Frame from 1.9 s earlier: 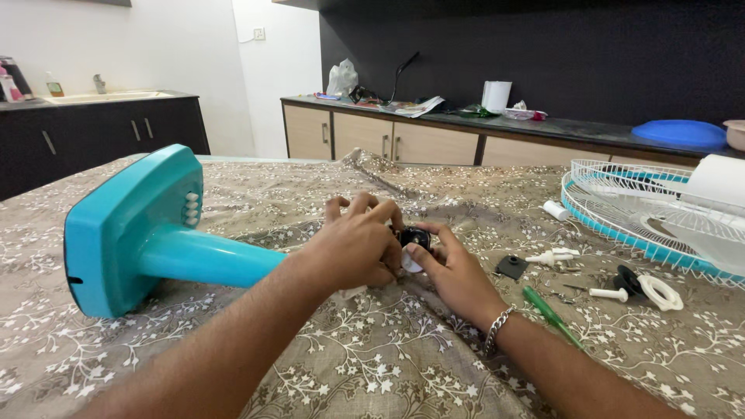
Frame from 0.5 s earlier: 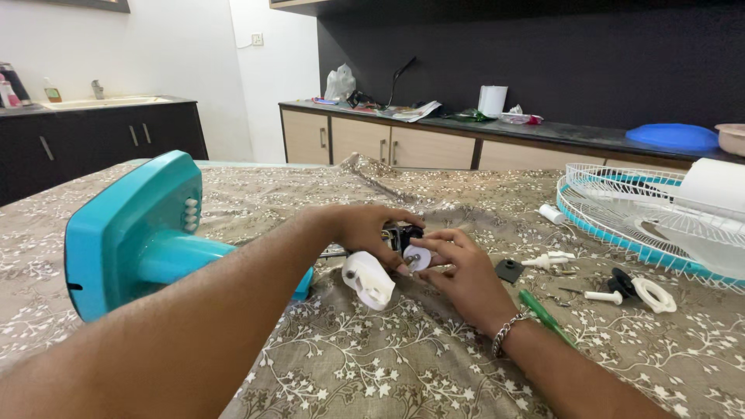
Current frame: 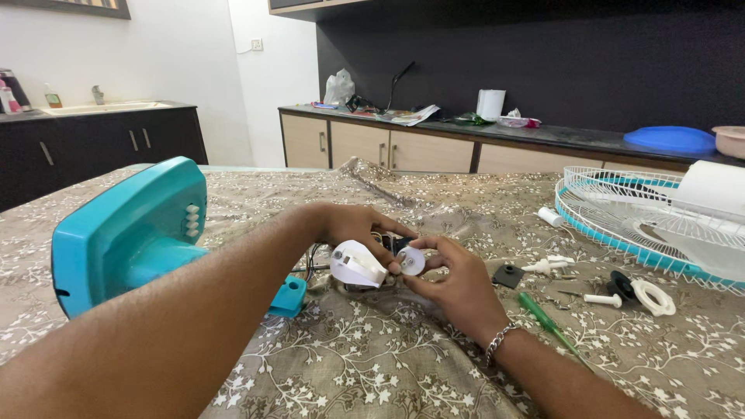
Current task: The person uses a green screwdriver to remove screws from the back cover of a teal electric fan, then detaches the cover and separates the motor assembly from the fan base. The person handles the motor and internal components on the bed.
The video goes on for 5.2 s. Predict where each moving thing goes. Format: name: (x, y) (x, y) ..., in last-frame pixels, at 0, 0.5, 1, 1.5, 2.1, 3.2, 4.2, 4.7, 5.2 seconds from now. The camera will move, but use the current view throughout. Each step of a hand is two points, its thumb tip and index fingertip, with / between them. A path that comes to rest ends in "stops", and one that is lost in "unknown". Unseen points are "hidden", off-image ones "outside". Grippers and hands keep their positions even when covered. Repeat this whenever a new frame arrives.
left hand: (391, 275)/(412, 236) (384, 270)/(391, 245) (386, 271)/(391, 258) (388, 274)/(389, 254) (380, 271)/(388, 264) (384, 269)/(394, 245) (382, 272)/(387, 258) (389, 244)/(390, 223) (333, 272)/(322, 252)
right hand: (405, 281)/(414, 248) (404, 277)/(407, 240) (405, 276)/(410, 240) (404, 274)/(410, 242) (408, 273)/(411, 238) (402, 276)/(409, 243) (407, 269)/(416, 245) stops

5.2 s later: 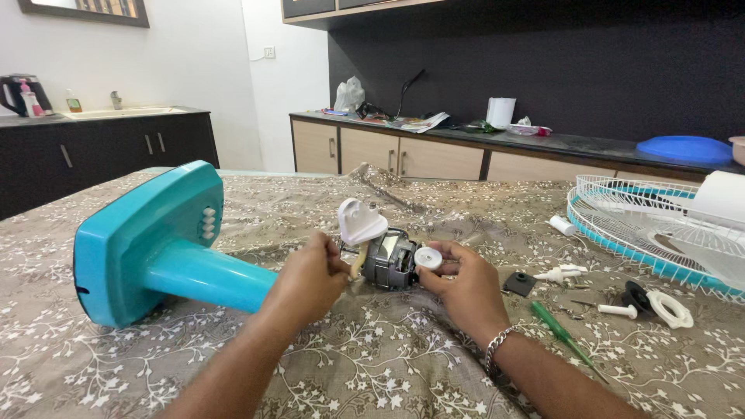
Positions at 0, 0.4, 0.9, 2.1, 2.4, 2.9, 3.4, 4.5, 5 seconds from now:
fan motor assembly with white bracket and wheel: (390, 258) (394, 254) (397, 262) (388, 273) (406, 265) (406, 265) (391, 266) (383, 262) (383, 261)
left hand: (345, 275)/(335, 255) (397, 274)/(395, 251) (382, 264)/(382, 244) (397, 274)/(400, 258) (386, 296)/(386, 277) (388, 295)/(385, 284) (397, 286)/(400, 245) (398, 277)/(427, 260) (398, 276)/(424, 260)
right hand: (422, 272)/(430, 248) (421, 273)/(430, 249) (422, 275)/(431, 249) (422, 284)/(422, 248) (416, 286)/(416, 254) (407, 290)/(411, 252) (404, 288)/(414, 248) (412, 280)/(424, 249) (415, 283)/(426, 250)

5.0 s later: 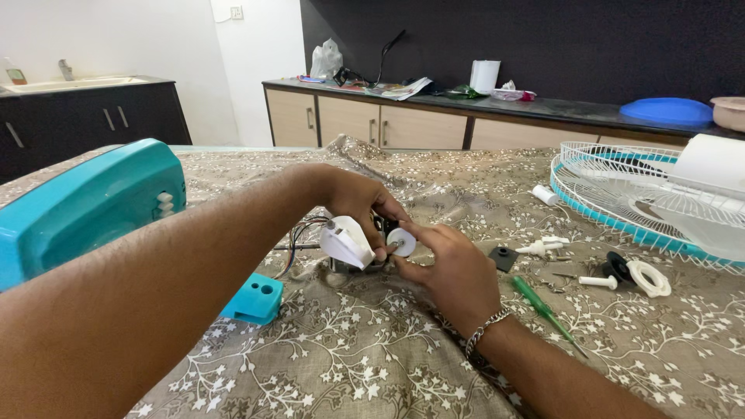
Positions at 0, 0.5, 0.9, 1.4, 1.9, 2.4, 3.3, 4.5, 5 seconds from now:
small metal screw: hidden hidden hidden hidden hidden (499, 248) (503, 248) (420, 232) (415, 226)
right hand: (396, 265)/(407, 228) (427, 231)/(439, 226) (531, 244)/(537, 244) (533, 271)/(543, 266) (528, 262)/(531, 262) (497, 246)/(499, 245) (510, 256)/(514, 255) (430, 225)/(424, 230) (421, 230)/(421, 228)

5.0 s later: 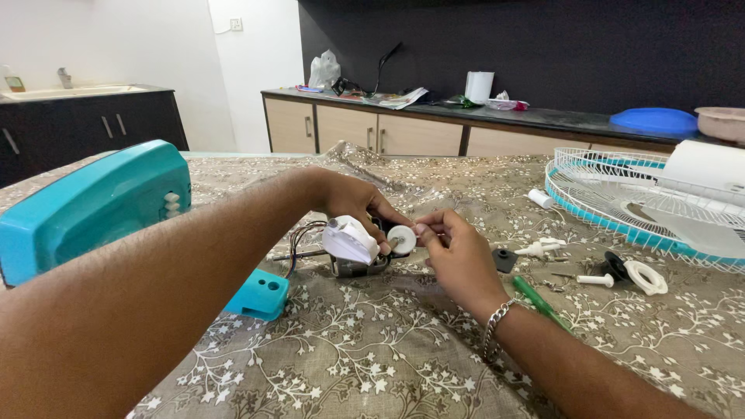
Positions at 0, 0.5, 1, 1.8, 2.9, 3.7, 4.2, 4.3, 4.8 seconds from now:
small metal screw: (414, 226) (405, 224) (408, 225) (410, 226) (395, 244) hidden hidden hidden hidden
right hand: (420, 229)/(420, 228) (410, 226)/(410, 225) (415, 228)/(411, 229) (413, 228)/(414, 228) (402, 240)/(397, 244) (397, 253)/(395, 242) (399, 250)/(395, 241) (401, 252)/(400, 242) (398, 251)/(406, 248)

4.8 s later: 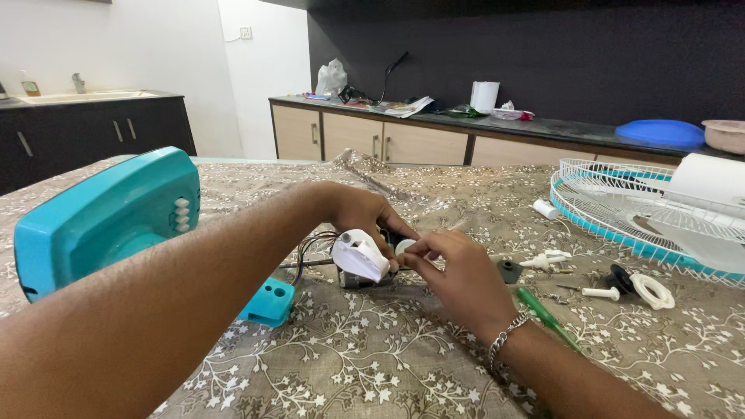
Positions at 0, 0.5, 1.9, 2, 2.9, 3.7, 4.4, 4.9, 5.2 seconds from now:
green screwdriver: (546, 317) (546, 317) (546, 317) (546, 317) (514, 264) (434, 229) (424, 235) stops
left hand: (389, 266)/(419, 247) (388, 265)/(420, 244) (391, 266)/(420, 246) (390, 267)/(418, 248) (393, 267)/(421, 246) (397, 268)/(408, 258) (396, 263)/(401, 255) (396, 264)/(410, 250) (397, 267)/(408, 254)
right hand: (406, 260)/(414, 258) (410, 265)/(407, 254) (404, 258)/(418, 259) (407, 254)/(426, 261) (507, 271)/(507, 276) (433, 232)/(429, 223) (419, 245)/(417, 201) (416, 243)/(409, 211) (412, 243)/(407, 210)

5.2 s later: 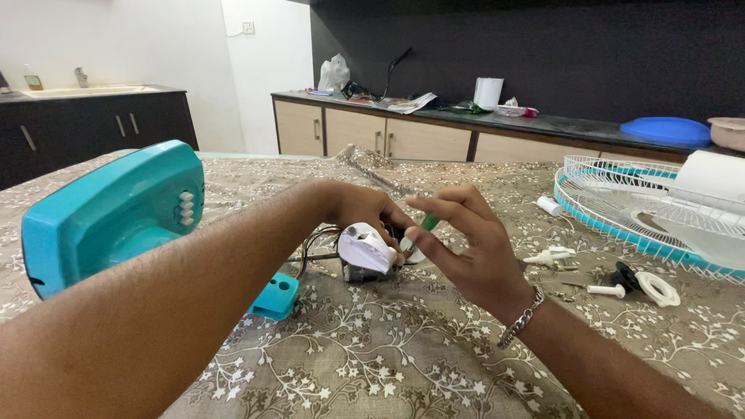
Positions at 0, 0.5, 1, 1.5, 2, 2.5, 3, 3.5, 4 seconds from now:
green screwdriver: (425, 228) (424, 225) (425, 222) (430, 224) (427, 224) (431, 226) (428, 227) (429, 226) (462, 213)
right hand: (416, 238)/(411, 204) (420, 234)/(414, 209) (421, 232)/(413, 202) (426, 232)/(420, 200) (429, 238)/(420, 205) (426, 237)/(425, 215) (417, 244)/(417, 209) (416, 242)/(426, 210) (440, 210)/(464, 189)

